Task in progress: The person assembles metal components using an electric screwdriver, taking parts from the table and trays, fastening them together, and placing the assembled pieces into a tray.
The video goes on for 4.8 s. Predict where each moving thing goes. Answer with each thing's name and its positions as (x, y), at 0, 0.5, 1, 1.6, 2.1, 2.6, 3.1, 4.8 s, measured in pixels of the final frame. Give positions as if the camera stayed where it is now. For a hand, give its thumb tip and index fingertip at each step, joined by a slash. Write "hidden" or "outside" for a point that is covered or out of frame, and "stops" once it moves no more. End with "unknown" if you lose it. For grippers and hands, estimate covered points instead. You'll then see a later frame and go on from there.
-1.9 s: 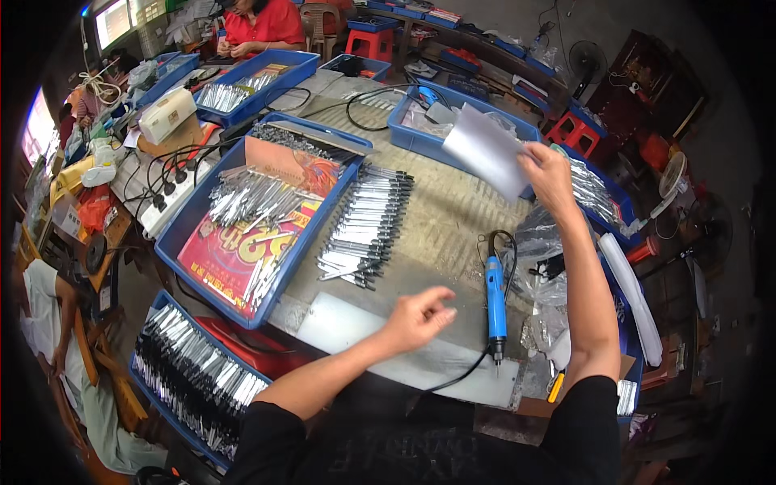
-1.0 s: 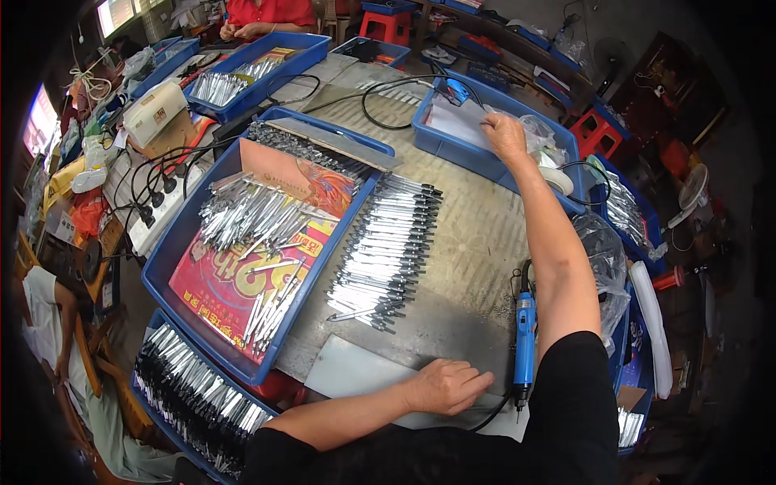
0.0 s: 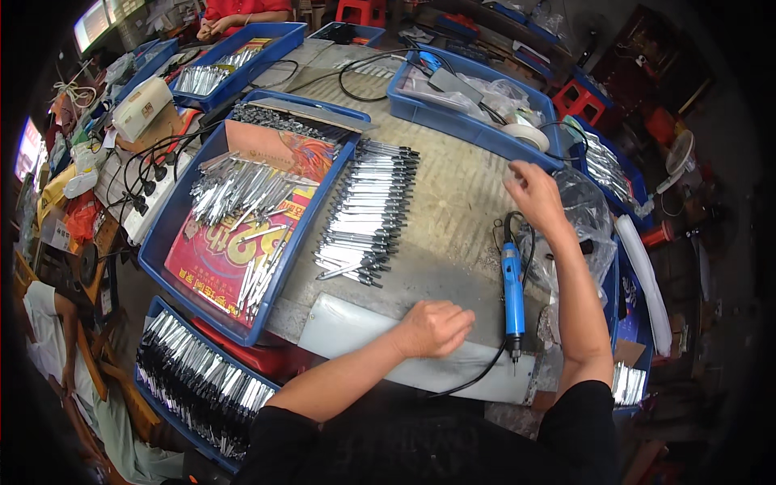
blue electric screwdriver: (513, 295) (510, 291) (509, 285) (556, 305) (584, 327) (584, 316) stops
left hand: (464, 327)/(468, 318) (456, 312)/(459, 308) (454, 307)/(455, 304) (450, 304)/(451, 300) (451, 299)/(453, 295) (448, 300)/(450, 296) (446, 301)/(449, 297) (463, 303)/(467, 272)
right hand: (508, 180)/(514, 164) (512, 282)/(524, 267) (496, 295)/(521, 264) (547, 308)/(549, 285) (585, 318)/(585, 296) (585, 299)/(589, 285) stops

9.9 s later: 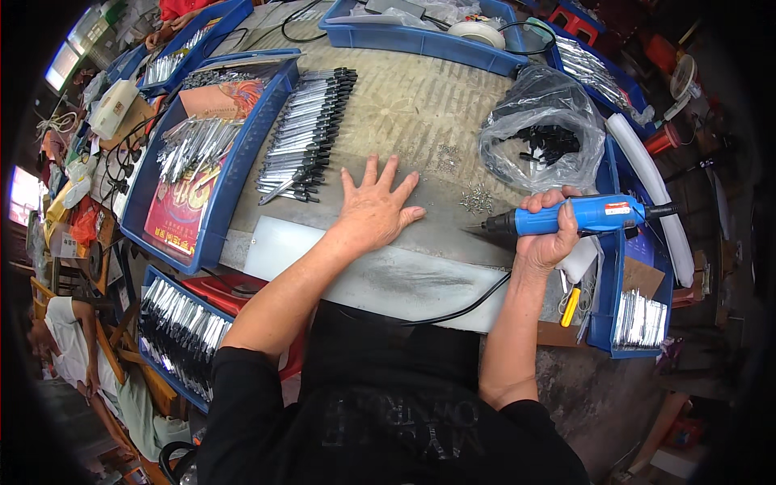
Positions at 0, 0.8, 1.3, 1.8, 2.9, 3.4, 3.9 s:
blue electric screwdriver: (571, 216) (572, 216) (571, 219) (570, 218) (570, 217) (570, 216) (555, 207)
silver drawing compass with black head: (280, 189) (280, 189) (279, 183) (284, 180) (390, 190) stops
left hand: (422, 212)/(413, 175) (418, 213)/(406, 178) (295, 186)/(291, 174) (300, 183)/(295, 173) (388, 195)/(384, 186) (392, 196)/(385, 190) (393, 196)/(386, 192)
right hand: (567, 204)/(569, 186) (568, 205)/(570, 185) (571, 207)/(572, 186) (570, 206)/(572, 186) (568, 205)/(569, 185) (568, 205)/(569, 185) (548, 195)/(551, 174)

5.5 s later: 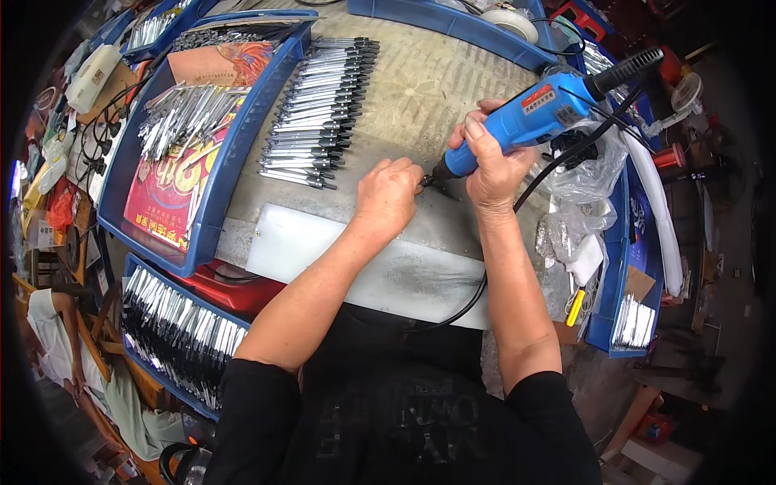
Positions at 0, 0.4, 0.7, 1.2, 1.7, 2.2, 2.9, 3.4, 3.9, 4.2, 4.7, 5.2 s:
blue electric screwdriver: (509, 125) (485, 109) (482, 118) (561, 152) (560, 161) (551, 147) (522, 125) (486, 92) (524, 148) (546, 167) (564, 170) (567, 163)
silver drawing compass with black head: (420, 183) (422, 181) (423, 178) (429, 174) (430, 173) (428, 175) (433, 177) (435, 176) (434, 178) (417, 185) (384, 199) (275, 244)
left hand: (418, 188)/(413, 184) (413, 185)/(415, 183) (410, 186)/(414, 186) (422, 180)/(418, 174) (422, 180)/(417, 178) (422, 180)/(417, 178) (426, 182)/(419, 182) (418, 181)/(424, 181) (419, 180)/(424, 179) (429, 187)/(431, 182) (370, 206)/(374, 193) (269, 254)/(265, 241)
right hand: (471, 122)/(484, 102) (433, 122)/(452, 104) (429, 132)/(449, 107) (529, 133)/(542, 116) (532, 141)/(542, 126) (519, 129)/(530, 115) (484, 115)/(497, 101) (443, 97)/(458, 87) (475, 132)/(502, 114) (503, 151)/(534, 126) (536, 148)/(553, 127) (548, 147)/(561, 126)

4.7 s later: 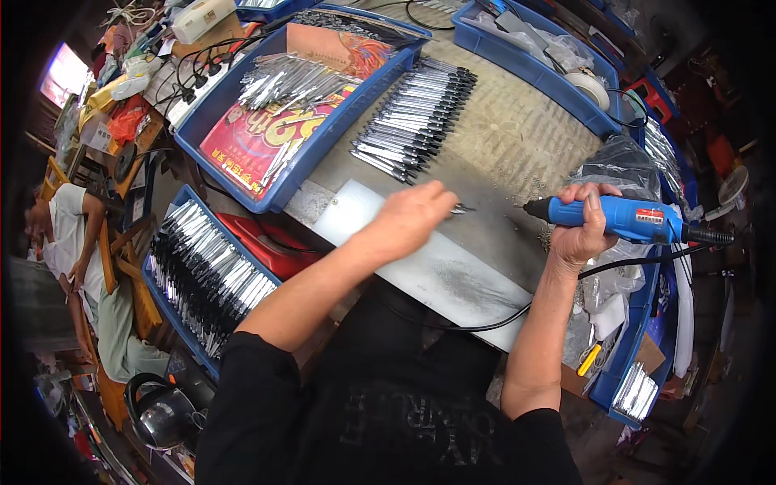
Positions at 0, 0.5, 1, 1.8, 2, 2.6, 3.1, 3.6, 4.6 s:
blue electric screwdriver: (609, 217) (612, 214) (612, 208) (615, 200) (614, 201) (614, 200) (615, 201) (614, 205) (610, 212)
silver drawing compass with black head: (453, 209) (347, 215) (219, 234) (196, 260) (208, 264) (223, 278) hidden hidden hidden
left hand: (439, 211)/(446, 201) (338, 223)/(339, 209) (219, 241)/(216, 229) (208, 256)/(200, 253) (220, 259)/(211, 259) (233, 282)/(222, 278) (232, 281)/(216, 271) (237, 279)/(222, 268) (395, 160)/(398, 149)
right hand: (590, 193)/(607, 179) (600, 197)/(613, 183) (606, 191)/(613, 179) (609, 181)/(613, 173) (608, 181)/(612, 174) (609, 182)/(612, 173) (609, 182)/(612, 173) (611, 187)/(616, 177) (601, 189)/(609, 178)

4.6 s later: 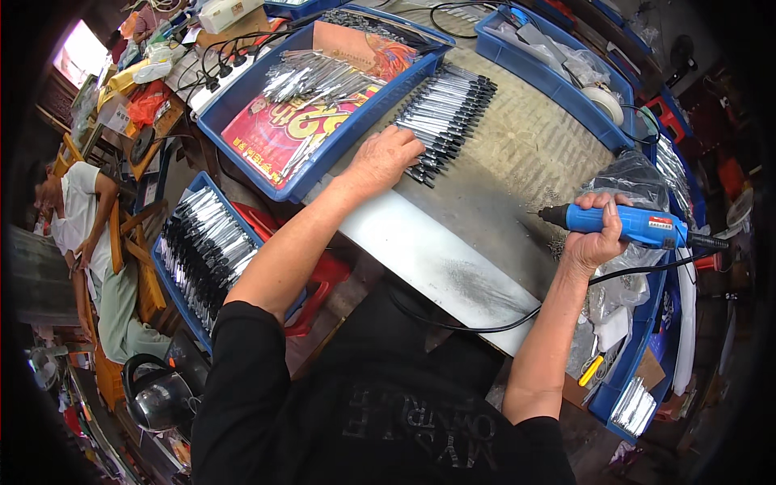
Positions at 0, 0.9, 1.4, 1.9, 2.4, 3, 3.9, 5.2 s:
blue electric screwdriver: (618, 223) (623, 224) (622, 224) (624, 226) (627, 228) (624, 226) (621, 224) (612, 198)
silver drawing compass with black head: (407, 170) (468, 206) (489, 186) (485, 189) (492, 194) (487, 195) (494, 189) (497, 189)
left hand: (414, 162)/(418, 150) (462, 207)/(464, 201) (476, 186)/(482, 182) (475, 187)/(479, 183) (480, 193)/(487, 191) (486, 198)/(485, 190) (494, 191)/(491, 186) (496, 192)/(492, 186)

